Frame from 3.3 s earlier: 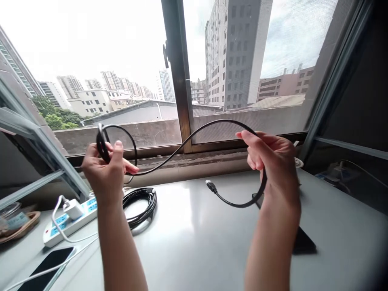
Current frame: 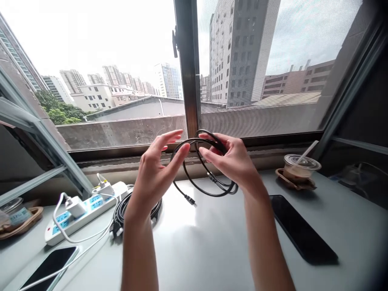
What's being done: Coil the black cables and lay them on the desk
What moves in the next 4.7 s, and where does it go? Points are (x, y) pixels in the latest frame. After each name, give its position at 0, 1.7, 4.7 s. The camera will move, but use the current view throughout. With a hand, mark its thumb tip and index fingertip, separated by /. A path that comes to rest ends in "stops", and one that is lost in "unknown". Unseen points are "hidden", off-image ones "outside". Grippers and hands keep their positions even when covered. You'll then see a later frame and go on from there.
black cable: (205, 166) (213, 121) hidden
left hand: (189, 149)/(186, 136) (199, 146)/(201, 139) unknown
right hand: (201, 147)/(198, 138) (223, 128)/(214, 121) (227, 134)/(223, 109)

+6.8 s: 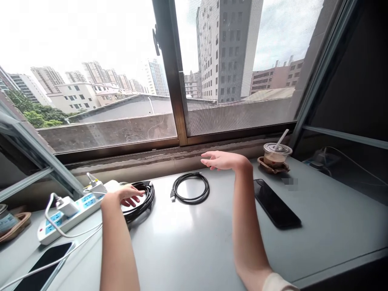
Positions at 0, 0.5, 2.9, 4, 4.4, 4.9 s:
black cable: hidden hidden (137, 147) (159, 153) (163, 165) (177, 154)
right hand: (200, 162)/(201, 157) (202, 162)/(203, 157) (146, 174)/(148, 172) (196, 115)/(185, 122) (154, 147)/(163, 135) (199, 118)/(200, 115)

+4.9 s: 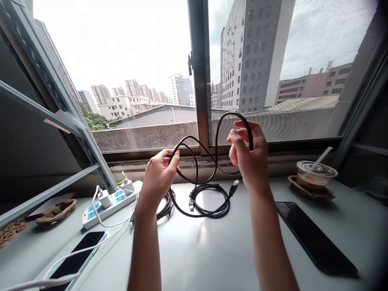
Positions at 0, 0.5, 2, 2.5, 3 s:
black cable: (206, 163) (198, 175) (197, 188) (191, 186) (203, 167)
left hand: (181, 154)/(180, 155) (195, 146)/(198, 155) (169, 149)/(169, 166) (152, 153)/(153, 168) (147, 146)/(153, 164)
right hand: (231, 131)/(232, 128) (194, 163)/(194, 151) (224, 180)/(222, 178) (236, 147)/(237, 145) (256, 142)/(246, 137)

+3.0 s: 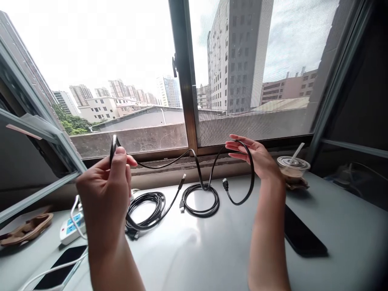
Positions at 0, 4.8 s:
black cable: (188, 168) (179, 156)
left hand: (128, 151)/(135, 169) (133, 140)/(133, 167)
right hand: (238, 142)/(229, 138) (208, 138)/(203, 130)

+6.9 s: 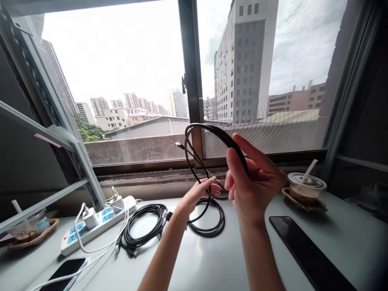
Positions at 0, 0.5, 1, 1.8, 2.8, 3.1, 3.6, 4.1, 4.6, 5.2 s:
black cable: (207, 158) (185, 160) (167, 192) (201, 179) (201, 174) (196, 170) (213, 165) (200, 154) (198, 171) (197, 176)
left hand: (217, 176)/(220, 185) (173, 158)/(174, 165) (174, 162)/(172, 160) (208, 174)/(196, 153) (180, 161)/(173, 183) (175, 160)/(168, 180) (200, 166)/(198, 176) (208, 172)/(216, 173) (179, 173)/(173, 180) (174, 176)/(171, 180)
right hand: (226, 152)/(230, 135) (209, 151)/(213, 148) (186, 194)/(193, 147) (213, 161)/(209, 152) (214, 161)/(212, 158) (212, 168)/(207, 166) (237, 150)/(244, 166) (220, 154)/(235, 175) (209, 158)/(218, 138) (209, 156)/(210, 139)

